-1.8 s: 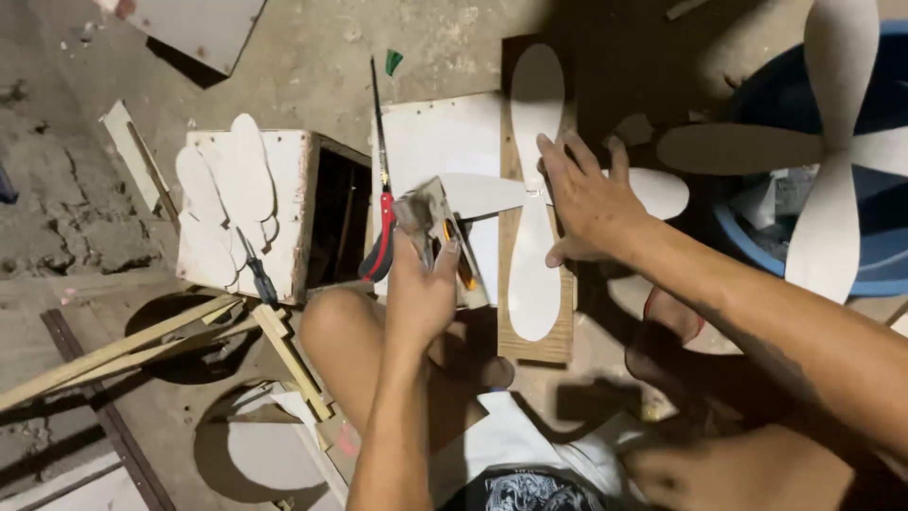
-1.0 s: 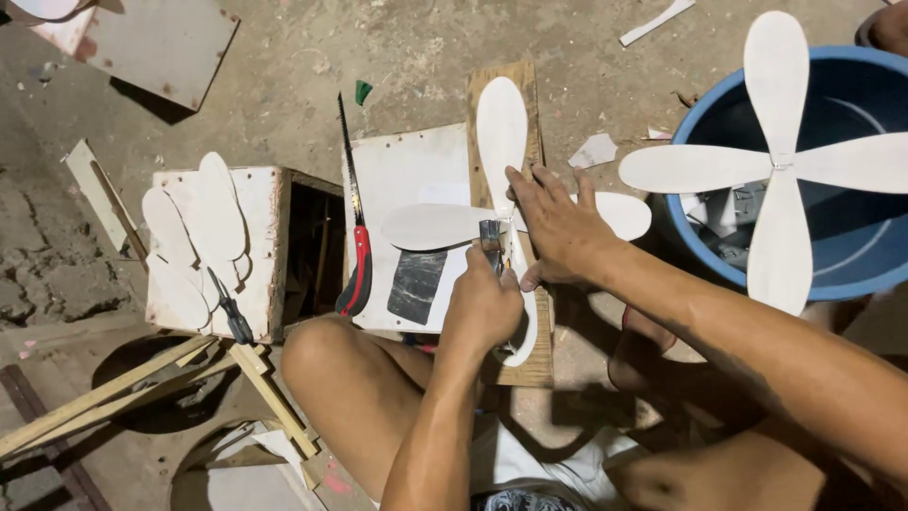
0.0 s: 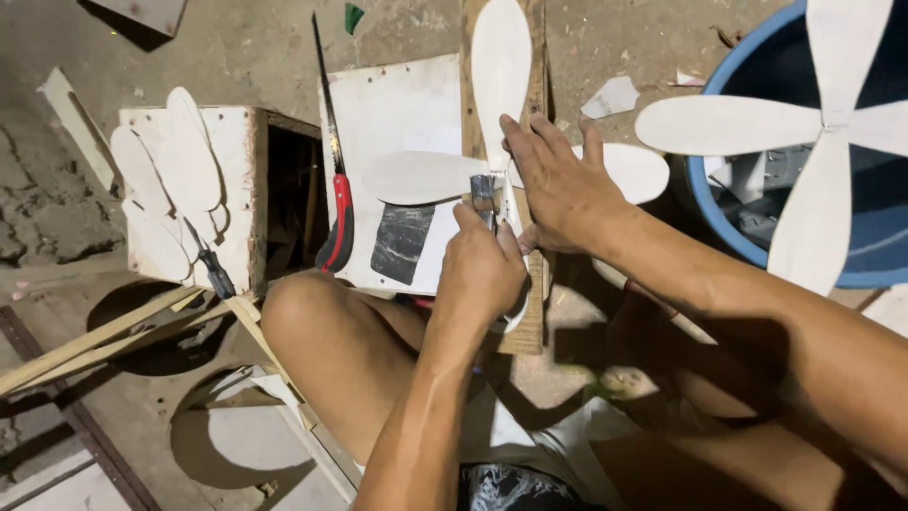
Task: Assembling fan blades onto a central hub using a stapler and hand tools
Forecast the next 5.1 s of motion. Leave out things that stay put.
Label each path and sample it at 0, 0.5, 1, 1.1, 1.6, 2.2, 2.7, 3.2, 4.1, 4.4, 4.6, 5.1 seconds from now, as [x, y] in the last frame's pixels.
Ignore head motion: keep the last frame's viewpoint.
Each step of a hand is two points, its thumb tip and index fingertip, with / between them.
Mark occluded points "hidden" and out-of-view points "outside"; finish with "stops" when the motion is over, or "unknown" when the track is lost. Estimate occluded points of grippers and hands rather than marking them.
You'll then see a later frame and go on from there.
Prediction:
metal staple gun with orange trim: [485, 202] [478, 203] [486, 201] [488, 199] [486, 198] [222, 226] [266, 219] [270, 212] [245, 209] [250, 212] [247, 219] [285, 215]
four-blade fan, white with pink and tan back: [505, 175] [505, 175] [506, 177] [506, 176] [504, 175] [483, 184] [498, 187] [508, 195] [476, 192] [500, 212] [502, 218] [510, 214]
left hand: [505, 228]/[478, 216] [497, 229]/[477, 218] [505, 228]/[482, 216] [507, 225]/[484, 217] [505, 226]/[472, 207] [244, 221]/[232, 215] [270, 199]/[256, 200] [275, 205]/[265, 203] [247, 210]/[227, 200] [246, 212]/[231, 203] [246, 218]/[214, 197] [290, 214]/[276, 203]
right hand: [524, 254]/[507, 125] [519, 258]/[508, 124] [522, 256]/[506, 125] [524, 245]/[506, 121] [521, 243]/[510, 118] [479, 245]/[503, 138] [480, 215]/[524, 164] [506, 204]/[529, 191] [481, 214]/[488, 200] [502, 241]/[502, 220] [536, 228]/[526, 203] [528, 229]/[549, 236]

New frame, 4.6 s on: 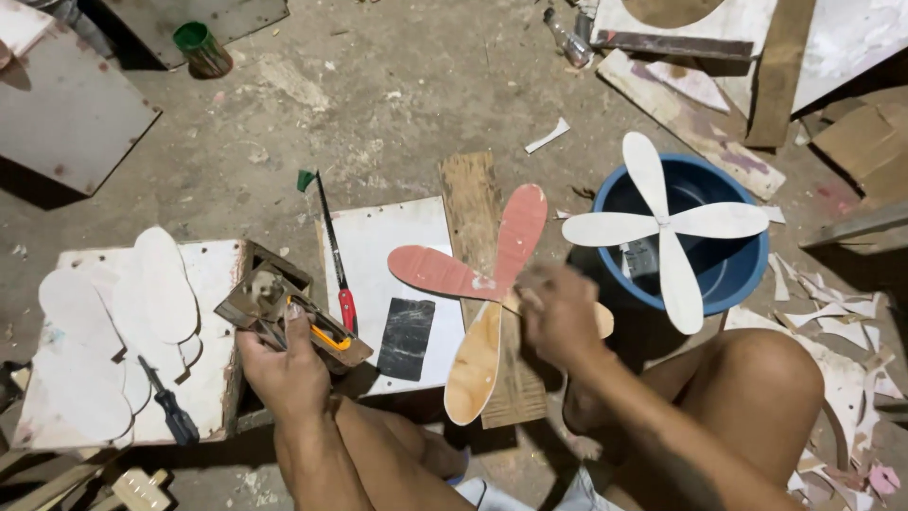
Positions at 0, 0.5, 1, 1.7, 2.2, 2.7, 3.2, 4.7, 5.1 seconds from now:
metal staple gun with orange trim: [291, 317] [332, 308] [346, 298] [487, 273] [495, 281] [492, 273] [476, 268] [478, 323] [489, 305]
left hand: [295, 313]/[255, 301] [343, 304]/[319, 300] [363, 282]/[337, 288] [512, 284]/[508, 274] [521, 291]/[511, 274] [521, 283]/[516, 271] [505, 282]/[497, 270] [489, 343]/[479, 322] [505, 326]/[488, 311]
right hand: [529, 300]/[518, 282] [520, 303]/[531, 310] [517, 292]/[532, 300] [515, 298]/[530, 297] [516, 294]/[531, 295] [513, 298]/[526, 295] [518, 296]/[527, 296] [535, 347]/[530, 293] [528, 307]/[532, 282]

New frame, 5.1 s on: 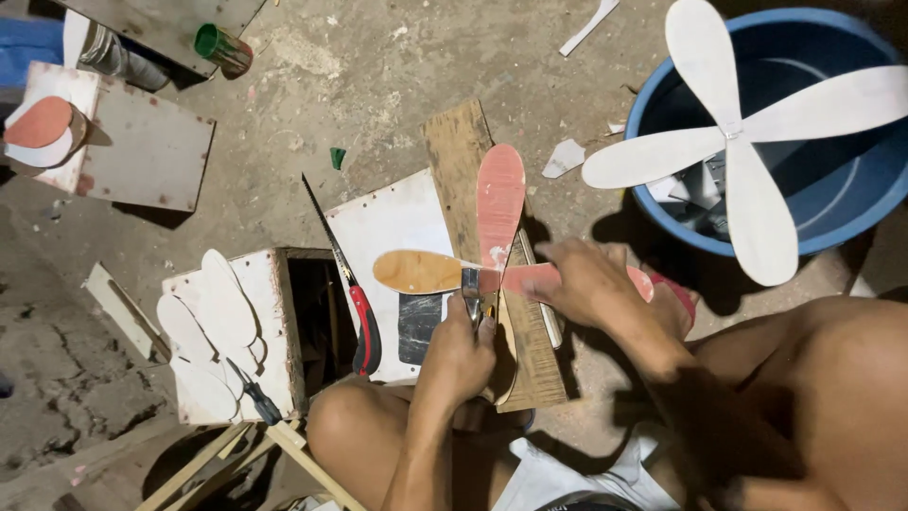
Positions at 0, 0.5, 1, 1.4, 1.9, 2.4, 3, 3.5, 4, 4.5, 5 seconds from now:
metal staple gun with orange trim: [474, 295] [479, 291] [475, 299] [475, 301] [477, 298] [480, 300] [479, 298] [478, 289] [473, 320] [475, 307] [480, 308]
left hand: [490, 320]/[477, 300] [494, 316]/[480, 298] [492, 321]/[474, 302] [493, 321]/[478, 305] [494, 315]/[478, 307] [493, 313]/[475, 307] [497, 312]/[470, 300] [495, 305]/[471, 300] [490, 336]/[474, 319] stops
right hand: [526, 287]/[538, 251] [513, 247]/[529, 242] [514, 246]/[528, 244] [514, 246]/[528, 244] [515, 245]/[529, 244] [513, 245]/[528, 242] [513, 245]/[529, 246] [503, 242]/[527, 238] [514, 251]/[530, 241] stops

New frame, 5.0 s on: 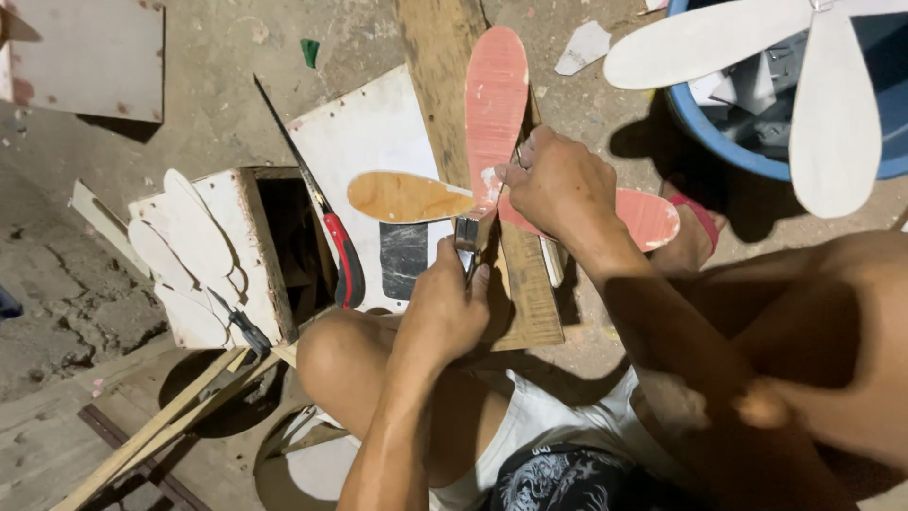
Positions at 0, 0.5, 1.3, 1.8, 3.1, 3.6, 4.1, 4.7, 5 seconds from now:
metal staple gun with orange trim: [467, 243] [460, 242] [465, 235] [465, 236] [108, 388] [175, 244] [195, 227] stops
four-blade fan, white with pink and tan back: [488, 199] [489, 197] [488, 194] [489, 197] [479, 216] [485, 211] [502, 208] [487, 210] [493, 204]
black-handled screwdriver: [243, 324] [243, 324] [243, 324] [243, 324] [243, 324] [243, 324] [234, 308] [303, 334] [449, 254]
left hand: [481, 270]/[469, 254] [475, 270]/[459, 253] [478, 261]/[465, 244] [484, 258]/[463, 246] [141, 369]/[117, 353] [215, 209]/[176, 193] [260, 305]/[249, 312] [372, 295]/[361, 285] [457, 238]/[463, 226]
right hand: [509, 170]/[528, 164] [508, 172]/[528, 165] [509, 168]/[528, 162] [505, 176]/[525, 172] [460, 223]/[509, 178] [465, 216]/[523, 196] [493, 212]/[536, 166] [490, 251]/[495, 186] [495, 248]/[500, 186]

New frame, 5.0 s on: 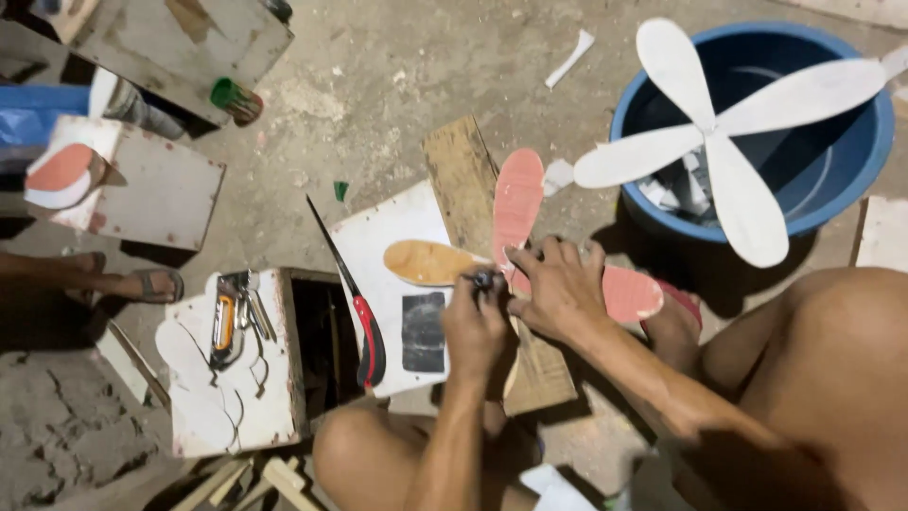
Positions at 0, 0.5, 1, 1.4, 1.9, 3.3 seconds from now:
black-handled screwdriver: [482, 282] [479, 276] [460, 264] [463, 259] [466, 267] [366, 324]
left hand: [484, 284]/[489, 272] [493, 268]/[485, 266] [483, 258]/[474, 258] [485, 259]/[481, 258] [485, 263]/[482, 262] [410, 308]/[401, 299]
right hand: [511, 310]/[511, 258] [520, 295]/[510, 258] [510, 305]/[514, 249] [514, 304]/[517, 250] [516, 305]/[512, 254] [574, 281]/[555, 252]

